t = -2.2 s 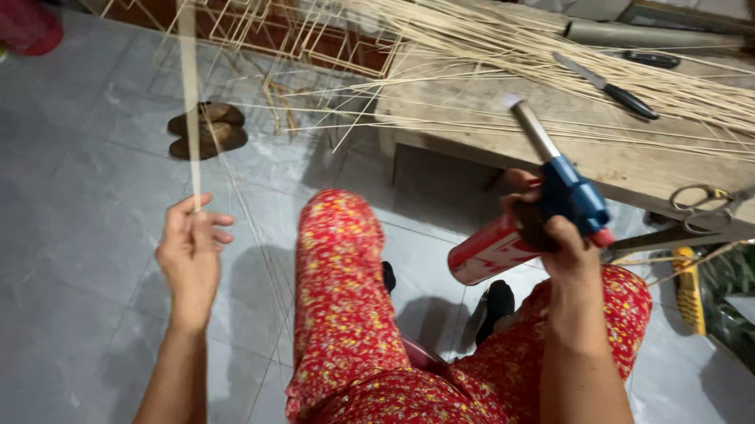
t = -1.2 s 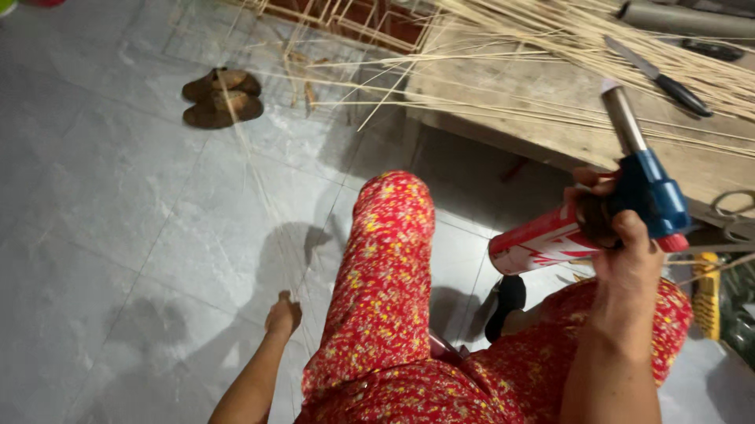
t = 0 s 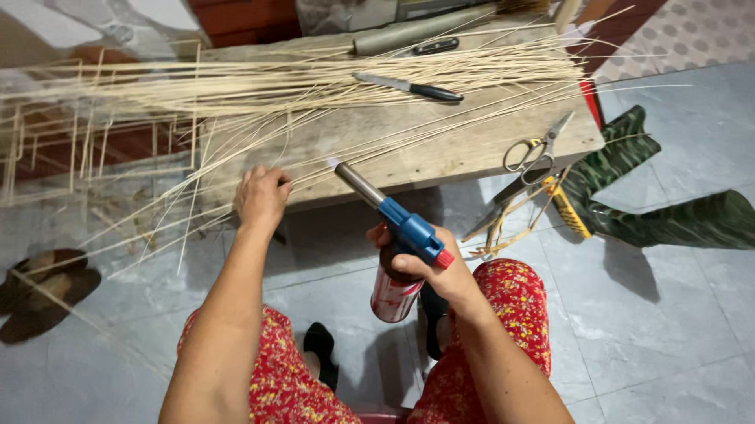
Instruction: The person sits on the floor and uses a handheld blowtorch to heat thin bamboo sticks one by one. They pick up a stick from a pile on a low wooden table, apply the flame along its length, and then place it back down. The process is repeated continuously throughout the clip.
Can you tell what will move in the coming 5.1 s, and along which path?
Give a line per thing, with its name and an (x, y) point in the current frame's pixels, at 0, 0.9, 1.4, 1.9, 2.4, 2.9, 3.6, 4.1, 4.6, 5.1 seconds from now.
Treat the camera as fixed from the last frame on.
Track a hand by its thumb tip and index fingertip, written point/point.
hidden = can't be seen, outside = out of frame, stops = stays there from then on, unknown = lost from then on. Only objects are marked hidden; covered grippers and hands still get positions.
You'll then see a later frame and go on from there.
blue blowtorch on red gas canister: (401, 250) (414, 247) (418, 247) (419, 241) (425, 242) (428, 237) (438, 237) (391, 270) (356, 275) (346, 286)
thin bamboo stick: hidden hidden hidden (327, 174) (332, 171) (325, 145) (273, 195) (292, 271) (306, 335) (311, 331)
left hand: (290, 185)/(287, 181) (279, 162)/(274, 159) (252, 154)/(255, 152) (283, 169)/(280, 160) (327, 176)/(324, 169) (307, 152)/(307, 146) (240, 222)/(237, 216) (238, 370)/(245, 356) (259, 422)/(269, 406) (309, 374)/(316, 342)
right hand: (393, 264)/(387, 240) (402, 259)/(396, 237) (407, 253)/(402, 230) (412, 252)/(407, 231) (420, 253)/(414, 230) (419, 243)/(414, 224) (440, 236)/(427, 213) (401, 274)/(375, 220) (348, 284)/(333, 242) (333, 296)/(322, 270)

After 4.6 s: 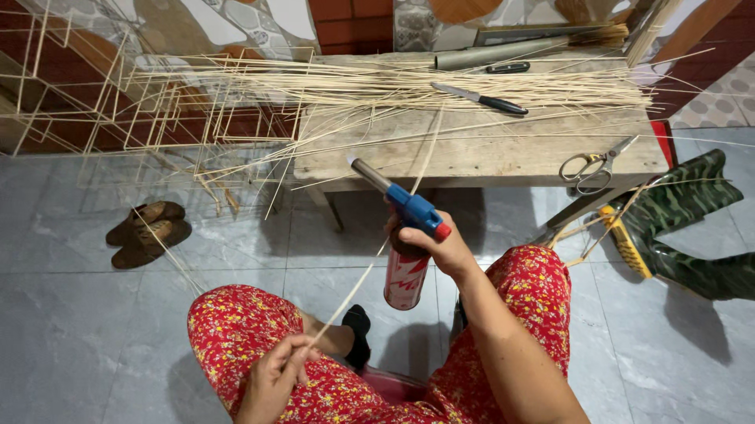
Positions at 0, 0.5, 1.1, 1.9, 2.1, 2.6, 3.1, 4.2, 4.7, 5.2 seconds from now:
blue blowtorch on red gas canister: (408, 232) (397, 242) (461, 229) (454, 234) (454, 234) (478, 227) (474, 221) (456, 243) (474, 216) (488, 195)
thin bamboo stick: (352, 294) (359, 285) (329, 262) (312, 249) (324, 243) (344, 236) (345, 241) stops
left hand: (302, 352)/(312, 343) (352, 315)/(362, 294) (296, 320)/(304, 302) (314, 290)/(303, 271) (325, 254)/(331, 245) (333, 259)/(342, 249) stops
right hand: (401, 235)/(393, 203) (386, 246)/(380, 227) (453, 231)/(450, 206) (447, 229)/(442, 216) (449, 230)/(445, 213) (471, 226)/(468, 211) (468, 216)/(465, 196) (445, 249)/(441, 240) (469, 211)/(468, 191) (488, 187)/(487, 168)

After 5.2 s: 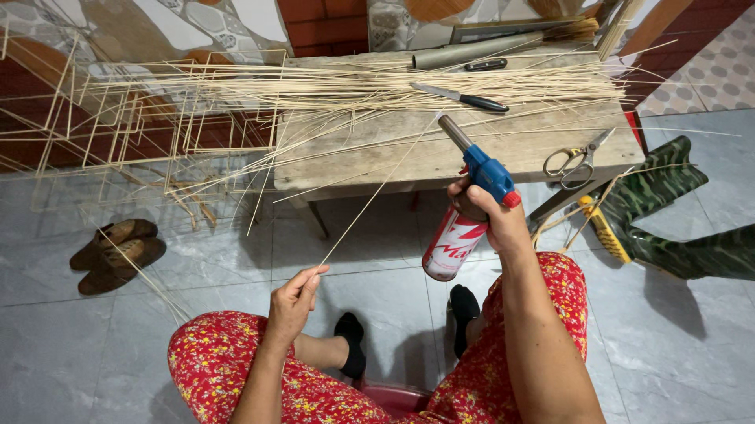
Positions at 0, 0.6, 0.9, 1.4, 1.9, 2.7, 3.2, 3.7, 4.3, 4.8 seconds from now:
blue blowtorch on red gas canister: (471, 198) (449, 232) (436, 248) (421, 262) (430, 245) (416, 263) (401, 286) (401, 284) (409, 272) (426, 240)
right hand: (471, 190)/(468, 170) (441, 233)/(437, 212) (428, 252)/(423, 236) (411, 270)/(406, 259) (419, 248)/(415, 235) (403, 268)/(399, 252) (388, 299)/(385, 286) (386, 294)/(384, 285) (394, 278)/(391, 262) (417, 240)/(413, 227)

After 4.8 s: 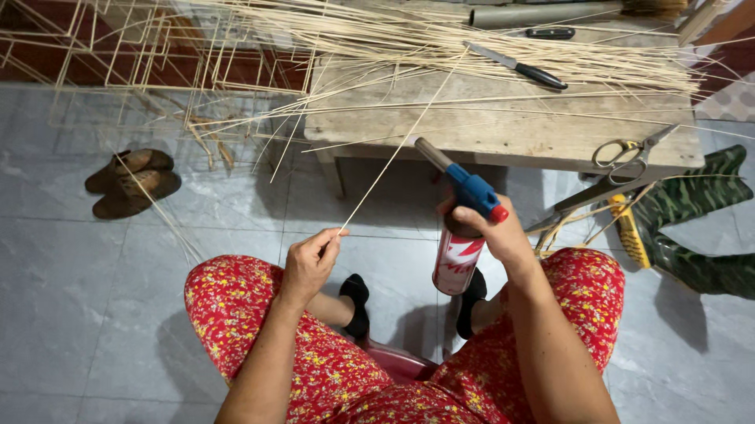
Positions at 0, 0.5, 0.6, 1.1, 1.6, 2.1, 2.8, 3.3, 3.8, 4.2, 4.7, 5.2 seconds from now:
blue blowtorch on red gas canister: (464, 213) (492, 188) (496, 187) (486, 194) (439, 241) (431, 217) (466, 187) (450, 219) (434, 240) (450, 212) (438, 231) (431, 248)
thin bamboo stick: (348, 221) (354, 222) (354, 222) (352, 221) (352, 217) (380, 234) (365, 258) (335, 213) stops
left hand: (337, 237)/(343, 229) (341, 241)/(348, 230) (341, 242)/(348, 230) (340, 240)/(346, 230) (346, 235)/(354, 229) (372, 249)/(379, 241) (324, 305)/(338, 296) (321, 242)/(330, 237) (325, 241)/(334, 237) (327, 244)/(338, 239) (327, 241)/(338, 237) (326, 236)/(337, 233)
right hand: (455, 212)/(451, 198) (490, 181)/(489, 161) (494, 177)/(493, 157) (481, 183)/(477, 173) (430, 248)/(416, 224) (425, 220)/(412, 197) (468, 181)/(459, 157) (441, 222)/(433, 201) (420, 245)/(413, 235) (441, 205)/(436, 192) (424, 234)/(417, 226) (415, 255)/(407, 244)

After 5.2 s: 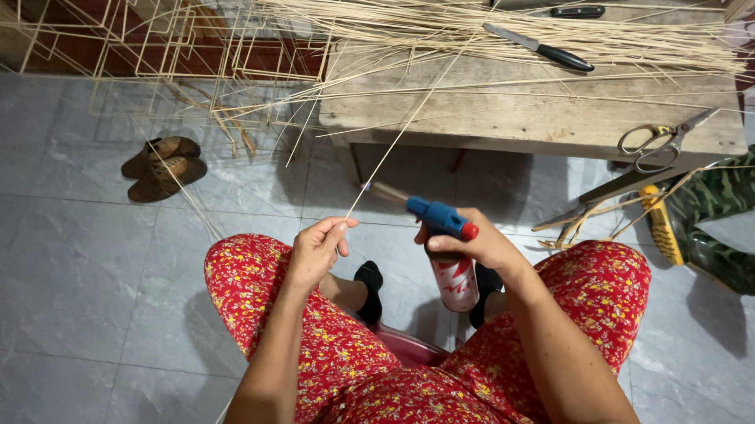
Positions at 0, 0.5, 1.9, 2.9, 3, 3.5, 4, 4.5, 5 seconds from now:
blue blowtorch on red gas canister: (446, 239) (444, 232) (464, 235) (475, 198) (472, 204) (455, 236) (432, 212) (442, 205) (455, 242)
thin bamboo stick: (356, 203) (367, 202) (366, 202) (368, 204) (366, 205) (366, 200) (399, 217) (372, 226) (357, 204)
left hand: (343, 226)/(355, 224) (358, 223)/(368, 220) (353, 228)/(360, 221) (352, 234)/(356, 225) (353, 233)/(356, 223) (359, 221)/(358, 217) (392, 234)/(392, 226) (348, 258)/(355, 251) (342, 228)/(344, 222)
right hand: (430, 245)/(423, 235) (433, 240)/(423, 222) (451, 248)/(439, 231) (467, 190)/(462, 173) (463, 198)/(458, 183) (441, 243)/(432, 229) (425, 214)/(413, 189) (437, 207)/(419, 178) (446, 255)/(433, 236)

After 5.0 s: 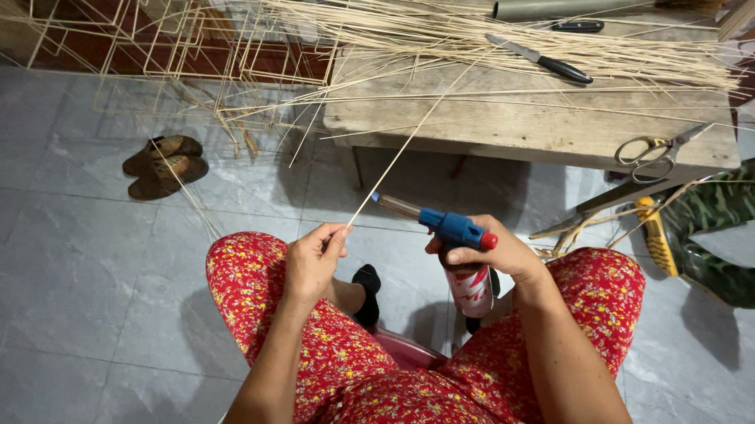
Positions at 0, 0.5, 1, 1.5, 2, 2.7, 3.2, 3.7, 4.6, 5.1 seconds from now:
blue blowtorch on red gas canister: (458, 249) (473, 216) (446, 229) (439, 207) (446, 237) (462, 228) (452, 249) (449, 217) (439, 216) (446, 223)
thin bamboo stick: (361, 207) (362, 209) (392, 215) (398, 228) (362, 214) (353, 208) (351, 207) (375, 212) (389, 221) (401, 228)
left hand: (345, 231)/(347, 225) (345, 235)/(348, 229) (376, 239)/(382, 231) (369, 269)/(375, 261) (346, 245)/(352, 236) (341, 237)/(345, 228) (340, 236)/(346, 229) (362, 246)/(370, 237) (358, 256)/(366, 252) (378, 261)/(389, 261)
right hand: (448, 261)/(436, 242) (464, 213)/(457, 191) (438, 236)/(420, 207) (431, 208)/(423, 183) (445, 254)/(422, 226) (455, 235)/(441, 210) (443, 263)/(425, 238) (450, 222)/(434, 185) (438, 226)/(419, 184) (443, 240)/(426, 210)

